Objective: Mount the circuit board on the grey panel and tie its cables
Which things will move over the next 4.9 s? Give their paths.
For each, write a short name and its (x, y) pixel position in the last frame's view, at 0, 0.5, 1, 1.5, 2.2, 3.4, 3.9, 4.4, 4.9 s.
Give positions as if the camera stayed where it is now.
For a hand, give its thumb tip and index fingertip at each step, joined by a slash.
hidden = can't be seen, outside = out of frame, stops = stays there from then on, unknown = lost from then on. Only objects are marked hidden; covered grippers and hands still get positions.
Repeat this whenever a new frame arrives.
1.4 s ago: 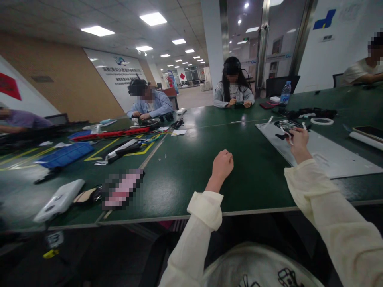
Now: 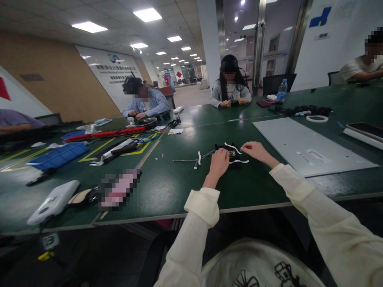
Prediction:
grey metal panel: (307, 144) (307, 144) (307, 144) (307, 144) (307, 144) (307, 145) (306, 144) (303, 144) (294, 145)
white tape strip: (239, 161) (235, 159) (235, 154) (239, 149) (220, 157) (223, 163) (223, 163) (222, 163) (219, 161)
left hand: (228, 153)/(230, 154) (227, 154)/(230, 154) (232, 151)/(231, 150) (234, 153)/(235, 153) (226, 153)/(227, 144) (232, 157)/(230, 153) stops
right hand: (242, 150)/(242, 152) (238, 160)/(241, 161) (239, 154)/(240, 156) (241, 144)/(237, 148) (231, 158)/(229, 156) (265, 141)/(269, 136) (270, 142)/(274, 142) (265, 143)/(271, 141) (258, 146)/(264, 142)

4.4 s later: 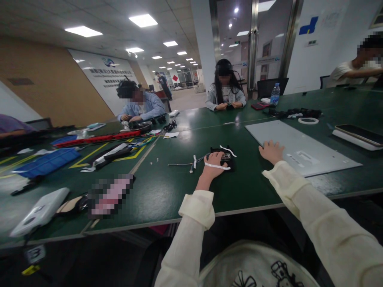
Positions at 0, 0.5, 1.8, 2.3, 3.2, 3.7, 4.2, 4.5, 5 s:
circuit board in black bracket with cables: (224, 158) (225, 157) (228, 141) (230, 141) (229, 144) (229, 149) (230, 157) stops
grey metal panel: (296, 146) (287, 147) (256, 155) (231, 164) stops
white tape strip: (217, 167) (215, 165) (217, 148) (220, 147) (220, 150) (220, 155) (220, 161) (221, 163) (220, 165)
white tape strip: (228, 150) (228, 149) (231, 132) (233, 132) (231, 135) (231, 140) (233, 149) stops
white tape strip: (194, 162) (194, 162) (197, 148) (199, 148) (197, 152) (197, 155) (200, 162) stops
left hand: (225, 163)/(225, 155) (226, 162)/(223, 155) (231, 150)/(225, 141) (233, 149)/(227, 140) (233, 151)/(226, 142) (232, 156)/(226, 148) (232, 164)/(227, 155) stops
right hand: (260, 146)/(266, 144) (253, 149)/(259, 145) (239, 173)/(237, 162) (233, 186)/(223, 176) (184, 242)/(194, 238) (205, 192)/(205, 196) (255, 149)/(257, 145) stops

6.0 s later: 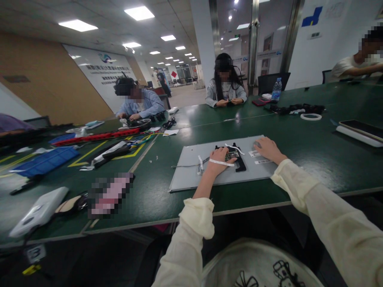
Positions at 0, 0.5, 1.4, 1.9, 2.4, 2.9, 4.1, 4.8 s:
white tape strip: (222, 163) (224, 161) (224, 161) (224, 162) (224, 159) (224, 151) stops
white tape strip: (236, 147) (237, 149) (232, 147) (231, 147) (231, 140) (233, 145) stops
left hand: (235, 159)/(229, 154) (232, 151)/(232, 150) (232, 152)/(233, 152) (232, 153)/(233, 153) (231, 151)/(232, 154) (227, 149)/(230, 143) (229, 149)/(231, 147) (229, 150)/(232, 148)
right hand: (255, 145)/(255, 142) (242, 150)/(243, 151) (238, 150)/(239, 149) (237, 146)/(239, 148) (237, 141)/(237, 141) (239, 146)/(236, 144) (242, 147)/(241, 146) (243, 150)/(244, 147)

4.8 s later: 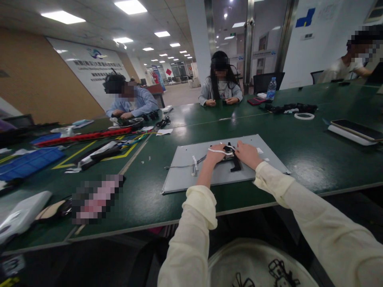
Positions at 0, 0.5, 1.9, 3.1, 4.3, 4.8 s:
white tape strip: (219, 151) (219, 151) (218, 153) (226, 145) (236, 161) (236, 162)
left hand: (223, 151)/(227, 148) (224, 151)/(226, 147) (222, 149)/(225, 142) (218, 139)/(219, 136) (230, 161)/(230, 164) (232, 162)/(229, 164)
right hand: (238, 150)/(239, 147) (241, 151)/(240, 147) (241, 150)/(237, 152) (235, 144)/(238, 149) (239, 157)/(243, 159) (239, 159)/(244, 161)

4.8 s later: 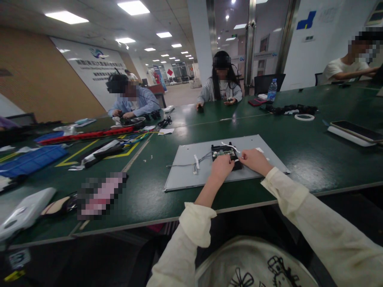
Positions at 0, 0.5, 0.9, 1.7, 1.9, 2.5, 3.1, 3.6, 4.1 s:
left hand: (233, 161)/(230, 163) (230, 162)/(226, 162) (226, 162)/(225, 164) (224, 164)/(223, 163) (223, 164)/(222, 164) (191, 150)/(191, 151) (194, 156)/(194, 156) (196, 151)/(193, 149) (194, 151)/(192, 151)
right hand: (240, 158)/(244, 160) (243, 157)/(246, 156) (245, 155)/(247, 156) (248, 156)/(249, 156) (247, 153)/(248, 155) (242, 153)/(245, 156) (241, 154)/(244, 157) (234, 152)/(237, 156) (204, 165)/(200, 157)

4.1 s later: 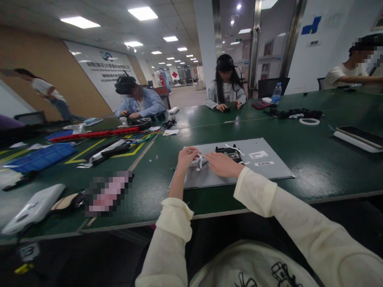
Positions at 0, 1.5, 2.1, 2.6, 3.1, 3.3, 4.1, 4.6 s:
white tape strip: (200, 160) (207, 152) (208, 154) (206, 158) (204, 161) stops
left hand: (200, 152)/(197, 152) (207, 149)/(204, 148) (209, 152)/(207, 151) (205, 152)/(204, 154) (202, 156)/(203, 159) (202, 157)/(203, 160) (199, 157)/(199, 153) (202, 159)/(203, 158)
right hand: (209, 166)/(204, 158) (210, 156)/(210, 158) (210, 156)/(208, 157) (210, 164)/(205, 160) (207, 164)/(207, 166) (207, 166)/(208, 168) (206, 174)/(208, 174) (207, 174)/(209, 175)

